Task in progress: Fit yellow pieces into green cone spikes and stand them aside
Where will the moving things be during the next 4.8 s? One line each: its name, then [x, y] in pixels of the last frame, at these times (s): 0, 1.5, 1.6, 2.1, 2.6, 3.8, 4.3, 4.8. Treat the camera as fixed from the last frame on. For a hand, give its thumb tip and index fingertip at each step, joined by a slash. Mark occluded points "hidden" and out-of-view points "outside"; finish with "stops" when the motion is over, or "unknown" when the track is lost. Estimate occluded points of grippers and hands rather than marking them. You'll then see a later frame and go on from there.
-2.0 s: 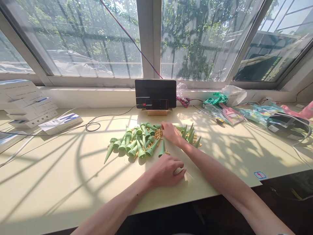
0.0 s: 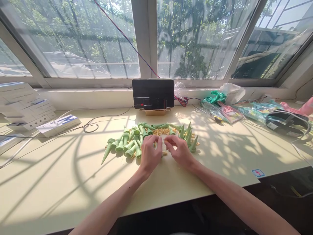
green cone spike: hidden [163, 145] [163, 145] [158, 136] [155, 134] [157, 133] stops
small yellow piece: [163, 138] [167, 136] [167, 136] [169, 135] [167, 137] [164, 140] stops
left hand: [160, 138]/[162, 144] [163, 148]/[166, 147] [163, 148]/[166, 146] [161, 138]/[161, 135] [157, 135]/[155, 132] [160, 135]/[159, 135] [160, 134]/[161, 136] [160, 135]/[161, 137]
right hand: [166, 142]/[164, 143] [168, 138]/[167, 140] [168, 138]/[167, 140] [170, 137]/[170, 139] [168, 139]/[167, 140] [166, 142]/[165, 142] stops

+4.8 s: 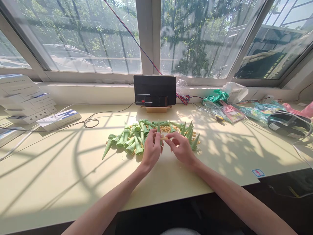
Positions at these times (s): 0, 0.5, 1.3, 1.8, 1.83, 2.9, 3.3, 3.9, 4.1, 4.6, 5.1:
left hand: [161, 132]/[162, 134] [162, 133]/[163, 134] [162, 133]/[163, 135] [162, 133]/[164, 135] [162, 133]/[164, 135] [167, 134]/[165, 137] [168, 134]/[165, 140] [166, 133]/[162, 140] stops
right hand: [165, 139]/[166, 141] [166, 137]/[168, 144] [167, 137]/[169, 146] [168, 136]/[171, 147] [168, 136]/[171, 147] [169, 136]/[173, 147] [168, 136]/[171, 146] [166, 140]/[166, 142] stops

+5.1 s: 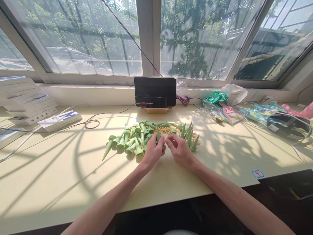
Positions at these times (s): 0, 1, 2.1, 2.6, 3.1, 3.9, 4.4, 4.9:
right hand: [166, 140]/[167, 145] [167, 140]/[169, 146] [168, 138]/[174, 149] [167, 138]/[171, 147] [168, 139]/[172, 147] [168, 137]/[172, 149] stops

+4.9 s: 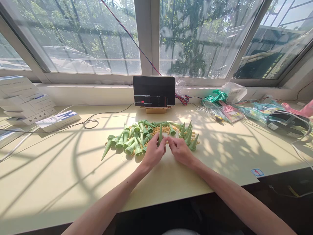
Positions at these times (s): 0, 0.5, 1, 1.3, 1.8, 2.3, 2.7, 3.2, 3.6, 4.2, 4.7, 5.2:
right hand: [167, 137]/[174, 148] [165, 139]/[170, 148] [166, 139]/[171, 150] stops

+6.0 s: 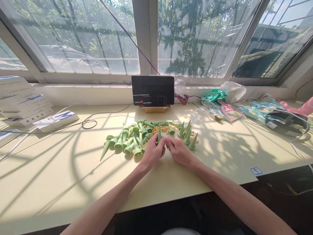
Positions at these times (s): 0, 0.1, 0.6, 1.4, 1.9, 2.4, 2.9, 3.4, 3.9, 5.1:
green cone spike: [159, 135] [159, 135] [160, 136] [162, 138] [162, 138] [161, 140] [159, 141] [159, 142] [159, 141] [170, 138]
left hand: [168, 137]/[162, 143] [168, 136]/[162, 143] [167, 138]/[163, 144] [167, 139]/[164, 145] [166, 139]/[164, 145] [161, 131]/[164, 142] [160, 131]/[163, 142] [162, 131]/[163, 142] [161, 131]/[163, 143] [170, 137]/[167, 150]
right hand: [165, 139]/[170, 149] [165, 138]/[170, 149] [164, 136]/[170, 150] [164, 134]/[171, 147] [163, 136]/[172, 148] [166, 134]/[172, 149] [159, 143]/[163, 155] [160, 144]/[162, 157] [161, 144]/[162, 157] [170, 134]/[170, 138]

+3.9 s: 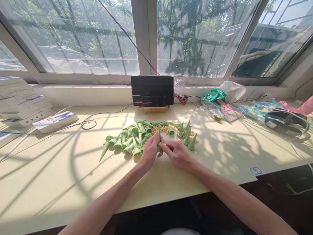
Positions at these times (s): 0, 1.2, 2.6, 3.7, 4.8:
green cone spike: [159, 142] [170, 138] [170, 143] [184, 122] hidden
left hand: [161, 131]/[162, 143] [170, 138]/[166, 150] [163, 136]/[165, 145] [166, 139]/[167, 147] [171, 144]/[168, 153]
right hand: [160, 144]/[161, 157] [169, 134]/[170, 139] [175, 134]/[174, 140] [185, 110]/[187, 117] [175, 116]/[173, 119]

